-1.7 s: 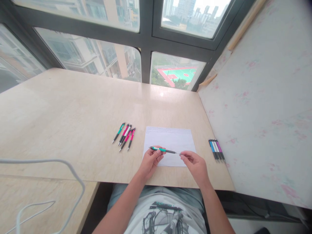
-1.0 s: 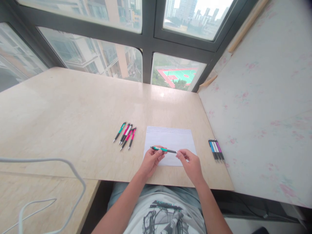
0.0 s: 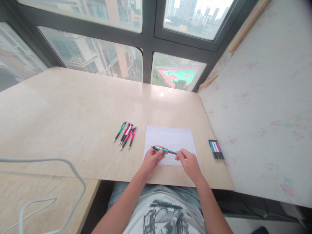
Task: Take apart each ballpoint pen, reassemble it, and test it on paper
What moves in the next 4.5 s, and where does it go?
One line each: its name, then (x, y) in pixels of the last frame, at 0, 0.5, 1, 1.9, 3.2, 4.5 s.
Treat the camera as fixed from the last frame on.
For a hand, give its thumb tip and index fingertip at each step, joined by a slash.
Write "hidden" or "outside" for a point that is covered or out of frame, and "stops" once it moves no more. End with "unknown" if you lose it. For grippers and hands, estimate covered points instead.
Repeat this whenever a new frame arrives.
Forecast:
green ballpoint pen with black grip: (165, 150) (165, 150) (164, 150) (169, 163) (181, 147) (180, 148)
left hand: (163, 151)/(163, 148) (163, 151)/(163, 149) (163, 150)/(162, 148) (171, 159)/(171, 160) (151, 148)/(152, 150) (151, 148)/(151, 151)
right hand: (178, 152)/(177, 159) (179, 151)/(178, 161) (177, 153)/(176, 164) (169, 152)/(168, 153) (182, 145)/(189, 138) (181, 146)/(188, 138)

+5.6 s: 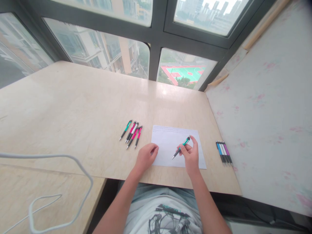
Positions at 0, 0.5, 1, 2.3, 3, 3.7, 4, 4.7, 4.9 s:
green ballpoint pen with black grip: (181, 148) (174, 133) (168, 134) (166, 134) (166, 134) (167, 133) (172, 132) (182, 142) (186, 143)
left hand: (157, 149)/(158, 152) (157, 148)/(158, 151) (156, 147)/(159, 144) stops
right hand: (182, 145)/(189, 137) (169, 128)/(165, 127) (164, 131)/(160, 136) (161, 130)/(160, 135) (160, 131)/(160, 135) (162, 131)/(161, 135) (166, 129)/(165, 134) (181, 140)/(182, 135) (185, 143)/(183, 144)

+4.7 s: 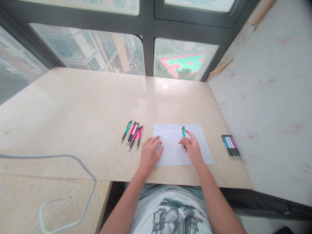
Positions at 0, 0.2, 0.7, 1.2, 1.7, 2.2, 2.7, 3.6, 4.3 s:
green ballpoint pen with black grip: (184, 139) (189, 141) (195, 150) (199, 152) (207, 146) (225, 142) (226, 142) (230, 147) (230, 147)
left hand: (161, 147)/(162, 145) (161, 147)/(162, 144) (161, 146)/(163, 144) (160, 145)/(162, 144) (160, 145)/(162, 143) (160, 144)/(161, 143) (160, 144)/(161, 143) (160, 144)/(162, 143) (143, 140)/(143, 136)
right hand: (183, 137)/(184, 132) (187, 140)/(185, 141) (192, 148)/(194, 135) (195, 149)/(199, 137) (206, 148)/(203, 146) (225, 145)/(224, 142) (225, 144)/(223, 141) (202, 144)/(198, 140) (190, 149)/(187, 144)

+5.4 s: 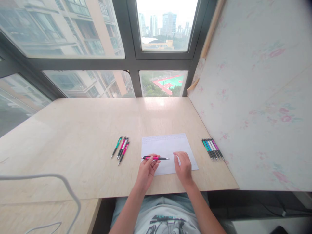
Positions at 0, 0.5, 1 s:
pink ballpoint pen with black grip: (156, 158) (160, 163) (163, 165)
left hand: (154, 157)/(155, 156) (159, 163)/(162, 161) (165, 169)/(167, 163)
right hand: (177, 156)/(174, 155) (169, 155)/(171, 173) (169, 157)/(171, 174)

